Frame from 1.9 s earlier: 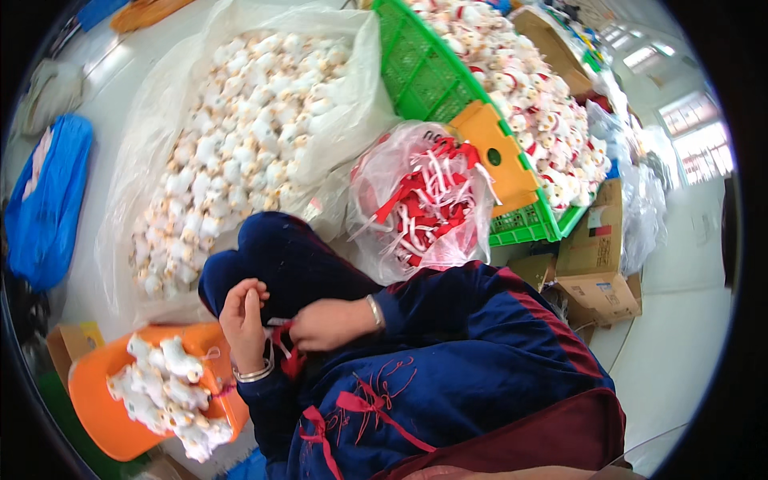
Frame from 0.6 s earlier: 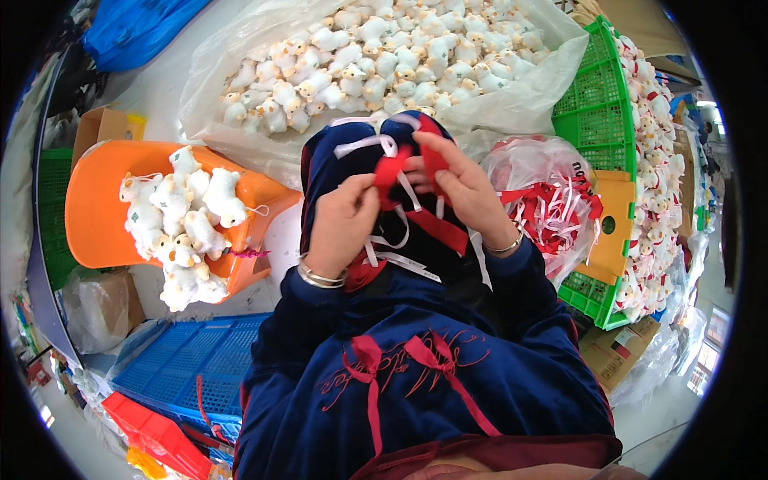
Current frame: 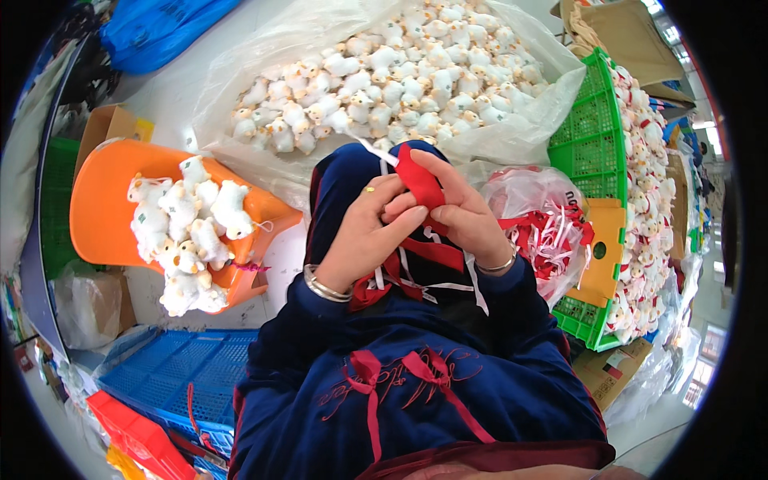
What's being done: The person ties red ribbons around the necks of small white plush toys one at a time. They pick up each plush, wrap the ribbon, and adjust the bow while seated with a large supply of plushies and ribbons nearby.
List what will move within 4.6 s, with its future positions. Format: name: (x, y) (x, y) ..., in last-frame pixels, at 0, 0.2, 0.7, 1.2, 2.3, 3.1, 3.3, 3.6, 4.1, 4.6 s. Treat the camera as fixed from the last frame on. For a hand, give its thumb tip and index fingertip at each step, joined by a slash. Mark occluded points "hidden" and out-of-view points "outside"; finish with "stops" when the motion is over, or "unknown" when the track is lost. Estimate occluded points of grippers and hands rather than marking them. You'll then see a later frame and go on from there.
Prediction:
small white plush sheep: hidden hidden hidden (190, 291) (387, 213) (409, 270) (410, 267) (406, 264) (388, 263) (391, 266)
red cape with white ribbon ties: (420, 182) (399, 176) (317, 231) (166, 295) (374, 246) (372, 294) (375, 292) (390, 275) (412, 250) (388, 266)
bunch of red capes with white ribbons: (408, 270) (408, 270) (381, 279) (370, 280) (392, 287) stops
left hand: (419, 209)/(420, 186) (397, 187)/(410, 184) (317, 234)/(331, 233) (189, 294)/(157, 286) (387, 273)/(361, 238) (387, 257)/(393, 250) (387, 260)/(393, 251) (405, 290)/(399, 247) (397, 275)/(395, 249) (393, 273)/(367, 275)
right hand: (438, 219)/(412, 154) (426, 219)/(405, 160) (414, 265)/(402, 254) (372, 236)/(356, 223) (393, 231)/(374, 204) (417, 293)/(390, 235) (415, 289)/(397, 240) (412, 282)/(401, 250) (418, 258)/(419, 257) (419, 268)/(418, 266)

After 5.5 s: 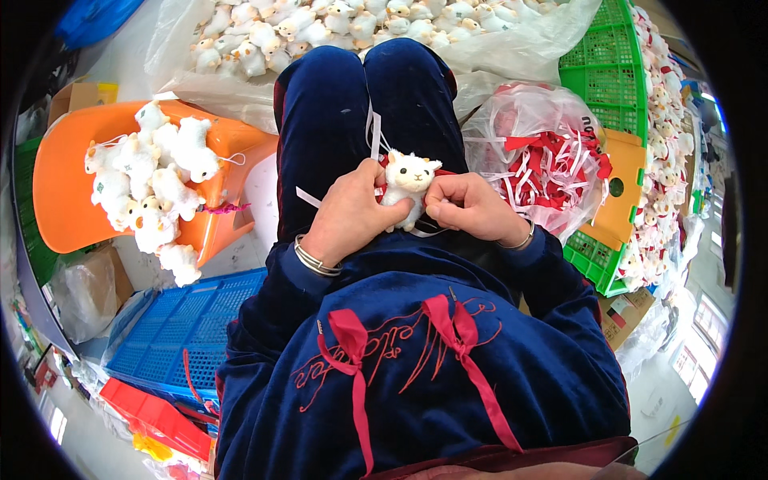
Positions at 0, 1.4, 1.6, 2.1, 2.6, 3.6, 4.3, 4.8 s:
small white plush sheep: (407, 188) (380, 193) (379, 194) (376, 186) (381, 181) (382, 184) stops
red cape with white ribbon ties: (408, 194) (369, 176) (372, 176) (372, 170) (379, 164) (382, 169) stops
left hand: (405, 201)/(378, 188) (368, 177)/(369, 174) (366, 182)/(368, 178) (359, 175)/(361, 170) (366, 156)/(363, 157) (376, 172)/(377, 162) (378, 170)/(374, 163) (380, 168)/(371, 167)
right hand: (424, 207)/(432, 216) (378, 159)/(370, 153) (370, 175)/(364, 166) (379, 160)/(386, 160) (394, 144)/(394, 142) (391, 174)/(395, 168) (391, 173)/(395, 168) (391, 173)/(383, 162)

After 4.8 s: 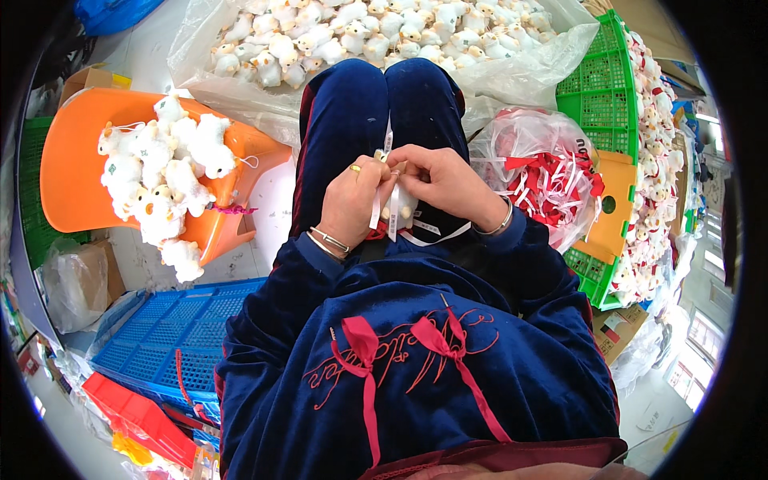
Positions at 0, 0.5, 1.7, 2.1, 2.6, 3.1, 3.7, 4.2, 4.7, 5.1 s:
red cape with white ribbon ties: (395, 179) (395, 179) (398, 179) (398, 179) (394, 183) (392, 185) (395, 185) (397, 190) stops
left hand: (392, 178)/(384, 176) (392, 179)/(384, 174) (395, 187)/(387, 182) (396, 187)/(388, 182) (372, 207)/(367, 207) (382, 220)/(384, 207) (383, 195)/(386, 213) (395, 215)/(379, 219) (400, 212)/(394, 216) (399, 202)/(392, 204)
right hand: (402, 183)/(395, 172) (404, 178)/(406, 175) (410, 165)/(415, 188) (404, 167)/(402, 171) (421, 157)/(423, 157) (418, 161)/(412, 151) (424, 160)/(420, 164) (419, 172)/(422, 173) (400, 208)/(396, 192) (402, 198)/(404, 189)

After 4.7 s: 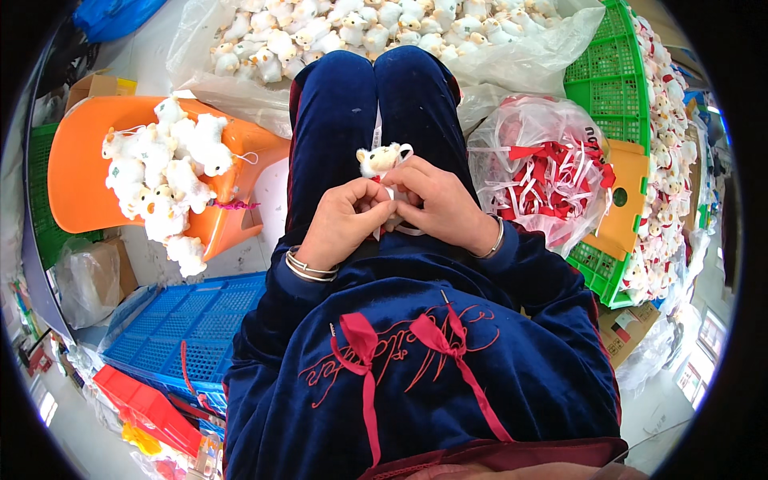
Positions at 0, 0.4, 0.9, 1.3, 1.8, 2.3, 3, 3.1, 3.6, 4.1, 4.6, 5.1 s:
left hand: (393, 205)/(388, 209) (392, 195)/(386, 197) (394, 197)/(390, 200) (388, 192)/(388, 187) (391, 191)/(390, 187) (391, 192)/(389, 190) (387, 206)/(384, 204) (387, 207)/(382, 207) (392, 195)/(389, 192) (395, 189)/(394, 187) stops
right hand: (394, 202)/(389, 185) (396, 191)/(398, 182) (395, 190)/(396, 181) (395, 187)/(398, 183) (419, 164)/(415, 162) (427, 151)/(424, 157) (409, 159)/(416, 159) (409, 160)/(417, 160) (413, 178)/(402, 185) (407, 172)/(398, 172) (400, 170)/(402, 166) (401, 180)/(397, 175)

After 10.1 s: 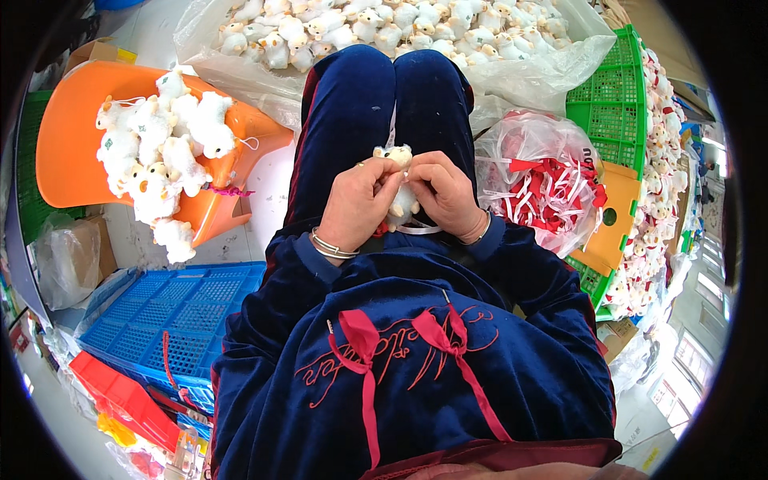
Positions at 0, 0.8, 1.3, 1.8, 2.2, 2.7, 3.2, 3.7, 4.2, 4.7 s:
red cape with white ribbon ties: (402, 176) (402, 177) (403, 176) (404, 177) (402, 177) (396, 182) (396, 183) (386, 187) (392, 186) (393, 186)
left hand: (398, 179)/(397, 174) (397, 180)/(398, 173) (396, 181)/(398, 174) (396, 181)/(399, 173) (393, 182)/(388, 181) (379, 169)/(378, 184) (388, 193)/(374, 195) (370, 173)/(359, 195) (382, 185)/(369, 191) (383, 190)/(376, 190)
right hand: (409, 182)/(411, 175) (409, 181)/(414, 172) (410, 184)/(413, 173) (412, 183)/(413, 172) (416, 186)/(419, 178) (439, 183)/(442, 181) (417, 199)/(417, 192) (400, 225)/(404, 217) (399, 228)/(402, 219) (397, 219)/(412, 212)

